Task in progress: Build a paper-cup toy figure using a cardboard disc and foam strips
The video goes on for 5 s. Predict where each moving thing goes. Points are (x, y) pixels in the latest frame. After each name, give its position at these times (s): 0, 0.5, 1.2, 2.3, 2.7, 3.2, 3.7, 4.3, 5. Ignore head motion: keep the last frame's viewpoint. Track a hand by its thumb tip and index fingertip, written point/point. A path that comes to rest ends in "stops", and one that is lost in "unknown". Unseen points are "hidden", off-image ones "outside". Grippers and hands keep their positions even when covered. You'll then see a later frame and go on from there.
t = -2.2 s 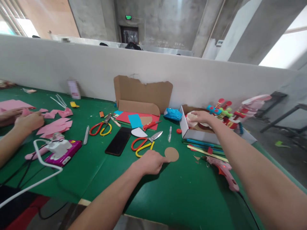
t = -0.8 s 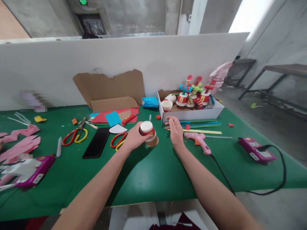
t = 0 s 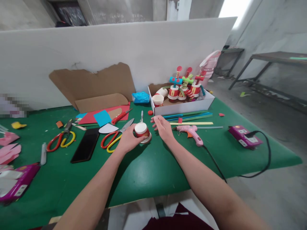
left hand: (146, 135)/(141, 127) (146, 136)/(142, 126) (147, 137)/(143, 127) (147, 137)/(143, 122) (148, 136)/(143, 125) (147, 136)/(144, 126) (145, 136)/(143, 123) (134, 133)/(143, 129) (134, 133)/(143, 131)
right hand: (155, 117)/(152, 121) (155, 117)/(151, 121) (151, 122)/(142, 124) (145, 126)/(142, 131) (155, 117)/(149, 115) (152, 118)/(147, 122) (141, 130)/(140, 132) (142, 130)/(142, 125) (194, 137)/(195, 138)

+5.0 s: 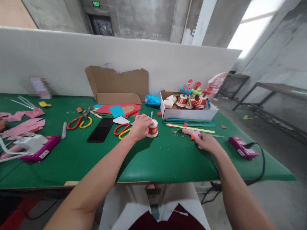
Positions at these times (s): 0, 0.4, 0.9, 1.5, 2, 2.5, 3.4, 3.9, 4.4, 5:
pink hot glue gun: (193, 135) (191, 131) (174, 133) (172, 131) (172, 130) (172, 131) (172, 133) (172, 134) (165, 141) (153, 148)
right hand: (196, 141)/(197, 142) (191, 139)/(192, 137) (172, 132)/(171, 134) (170, 133)/(171, 134) (171, 130)/(169, 133) (171, 130)/(171, 135) (172, 132)/(172, 138) (172, 136)/(172, 139) (165, 148)/(163, 141) (161, 152)/(156, 146)

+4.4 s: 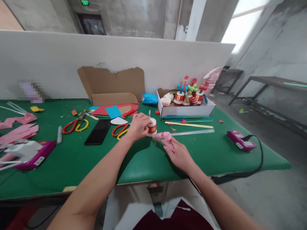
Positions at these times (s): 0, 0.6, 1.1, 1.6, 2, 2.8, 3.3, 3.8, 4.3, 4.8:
pink hot glue gun: (165, 139) (153, 147) (150, 146) (149, 146) (150, 146) (153, 146) (155, 146) (157, 146) (160, 144) (159, 147)
right hand: (165, 146)/(163, 139) (162, 150)/(156, 144) (160, 148)/(155, 145) (159, 147)/(154, 145) (160, 148)/(155, 145) (163, 148)/(159, 145) (166, 147)/(161, 145) (168, 146)/(163, 145) (171, 145)/(167, 144) (169, 147)/(164, 146)

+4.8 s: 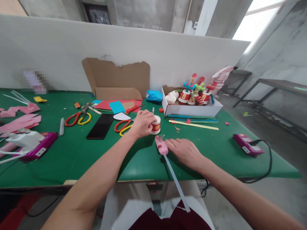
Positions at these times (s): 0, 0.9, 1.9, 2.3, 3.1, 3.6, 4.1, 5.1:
pink hot glue gun: (162, 146) (160, 145) (162, 145) (163, 145) (180, 125) (178, 115) (154, 108) (149, 111)
right hand: (172, 147)/(167, 145) (170, 146)/(165, 144) (172, 145)/(168, 144) (173, 145)/(167, 144) (180, 133)/(177, 128) (181, 116)/(173, 119) (155, 112)/(161, 108) (167, 119)/(164, 115)

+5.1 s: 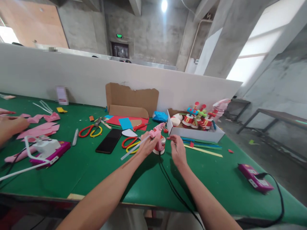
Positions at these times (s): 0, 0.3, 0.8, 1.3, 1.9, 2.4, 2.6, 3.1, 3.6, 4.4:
red and white paper cup: (160, 145) (159, 145) (155, 145) (151, 144) stops
pink hot glue gun: (155, 132) (154, 132) (138, 130) (142, 131) (141, 133) (141, 132) (141, 133) (141, 135) stops
right hand: (172, 142)/(169, 137) (165, 143)/(161, 138) (160, 143)/(158, 142) stops

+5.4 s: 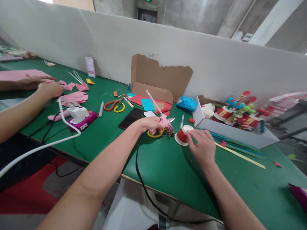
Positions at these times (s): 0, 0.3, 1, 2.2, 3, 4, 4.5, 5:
pink hot glue gun: (164, 124) (164, 124) (163, 134) (168, 149) hidden (166, 147) (166, 146) (169, 113)
left hand: (166, 128)/(160, 131) (166, 129)/(160, 131) (162, 140)/(167, 134) (160, 147)/(169, 143) unknown

